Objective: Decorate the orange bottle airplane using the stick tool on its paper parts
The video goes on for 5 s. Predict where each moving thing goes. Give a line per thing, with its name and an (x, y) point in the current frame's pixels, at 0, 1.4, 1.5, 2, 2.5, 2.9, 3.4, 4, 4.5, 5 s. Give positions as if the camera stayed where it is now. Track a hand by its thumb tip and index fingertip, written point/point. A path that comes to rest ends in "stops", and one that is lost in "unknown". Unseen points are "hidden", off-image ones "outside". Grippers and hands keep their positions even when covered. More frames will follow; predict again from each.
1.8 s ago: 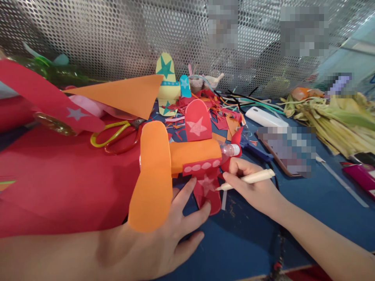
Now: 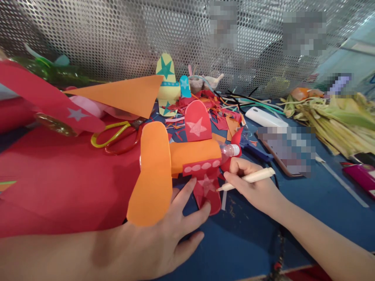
orange bottle airplane with red wings: (190, 158) (190, 156) (189, 153) (185, 151) (187, 149) (190, 145) (198, 138) (196, 142) stops
cream pen-like stick tool: (247, 180) (268, 171) (271, 170) (269, 170) (263, 166) (254, 145) (231, 169) (215, 181) (215, 181) (214, 175)
left hand: (193, 228)/(211, 206) (198, 234)/(211, 204) (199, 243)/(208, 212) (142, 145)/(131, 132) (156, 179)/(160, 141) (151, 161)/(161, 143) (170, 160)/(175, 137) (171, 168)/(181, 144) stops
right hand: (225, 173)/(240, 182) (254, 149)/(255, 174) (254, 147)/(255, 173) (255, 148)/(254, 173) (262, 139)/(242, 162) (263, 115)/(248, 142) (207, 154)/(204, 163) (198, 172)/(200, 178) (197, 173)/(199, 177) (199, 170)/(204, 175)

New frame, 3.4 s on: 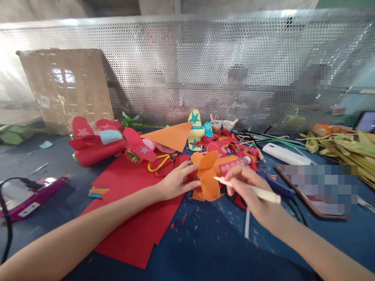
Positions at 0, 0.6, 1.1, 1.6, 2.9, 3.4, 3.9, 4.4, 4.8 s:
cream pen-like stick tool: (248, 189) (237, 200) (237, 199) (236, 195) (237, 198) (237, 198) (238, 198) (236, 197) (235, 195)
left hand: (202, 182)/(204, 165) (202, 189)/(210, 170) (201, 189)/(209, 171) (201, 188)/(208, 170) (201, 190)/(203, 170) (201, 190)/(204, 173) (201, 189)/(205, 174) (201, 187)/(204, 173) (202, 187)/(203, 170)
right hand: (230, 177)/(228, 184) (224, 191)/(226, 197) (224, 192)/(225, 196) (224, 189)/(229, 195) (227, 192)/(229, 195) (228, 192)/(230, 197) (226, 192)/(231, 198) (226, 191)/(230, 198) (225, 190)/(225, 191)

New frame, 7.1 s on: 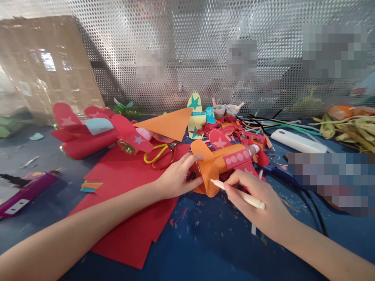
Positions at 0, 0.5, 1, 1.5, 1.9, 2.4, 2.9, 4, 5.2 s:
cream pen-like stick tool: (238, 194) (238, 192) (240, 188) (239, 185) (239, 182) (239, 184) (238, 181) (243, 187) (233, 189)
right hand: (226, 185)/(230, 195) (227, 185)/(228, 194) (227, 181)/(228, 188) (228, 178)/(228, 184) (229, 176)/(230, 182) (228, 179)/(228, 185) (228, 176)/(228, 181) (235, 181)/(238, 191) (222, 181)/(224, 190)

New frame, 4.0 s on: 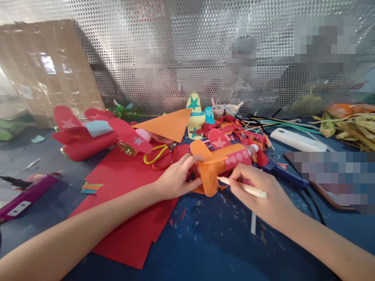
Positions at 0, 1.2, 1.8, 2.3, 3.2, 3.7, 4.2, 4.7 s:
cream pen-like stick tool: (242, 187) (232, 188) (243, 189) (239, 183) stops
right hand: (234, 180)/(237, 190) (221, 181)/(223, 190) (230, 183)/(234, 186) (229, 180)/(230, 182) (229, 180)/(230, 185) (227, 181)/(229, 186) (229, 179)/(230, 183) (229, 179)/(232, 185)

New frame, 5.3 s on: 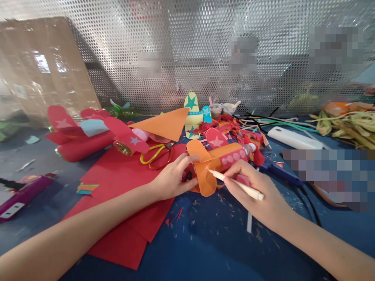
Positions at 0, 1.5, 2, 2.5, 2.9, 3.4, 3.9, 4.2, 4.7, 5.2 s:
cream pen-like stick tool: (236, 184) (235, 185) (235, 184) (236, 184) (236, 184) (233, 186) (234, 183) (234, 184) (248, 185) (234, 190)
right hand: (226, 179)/(229, 185) (225, 179)/(228, 185) (225, 180)/(227, 186) (225, 179)/(228, 185) (225, 179)/(228, 185) (223, 179)/(226, 186) (224, 179)/(226, 185) (224, 180)/(226, 186) (234, 175)/(237, 185) (223, 186)/(227, 190)

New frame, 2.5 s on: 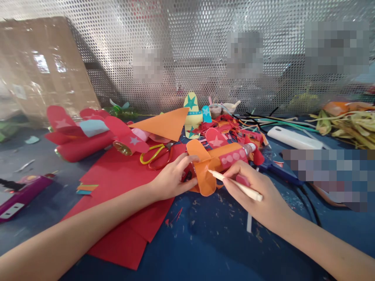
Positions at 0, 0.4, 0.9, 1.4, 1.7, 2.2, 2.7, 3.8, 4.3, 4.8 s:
cream pen-like stick tool: (236, 184) (236, 184) (233, 186) (234, 183) (234, 184) (247, 185) (234, 190) stops
right hand: (225, 179)/(228, 185) (225, 179)/(228, 185) (223, 179)/(226, 185) (224, 179)/(226, 185) (223, 179)/(226, 186) (234, 175)/(237, 185) (223, 186)/(227, 190) stops

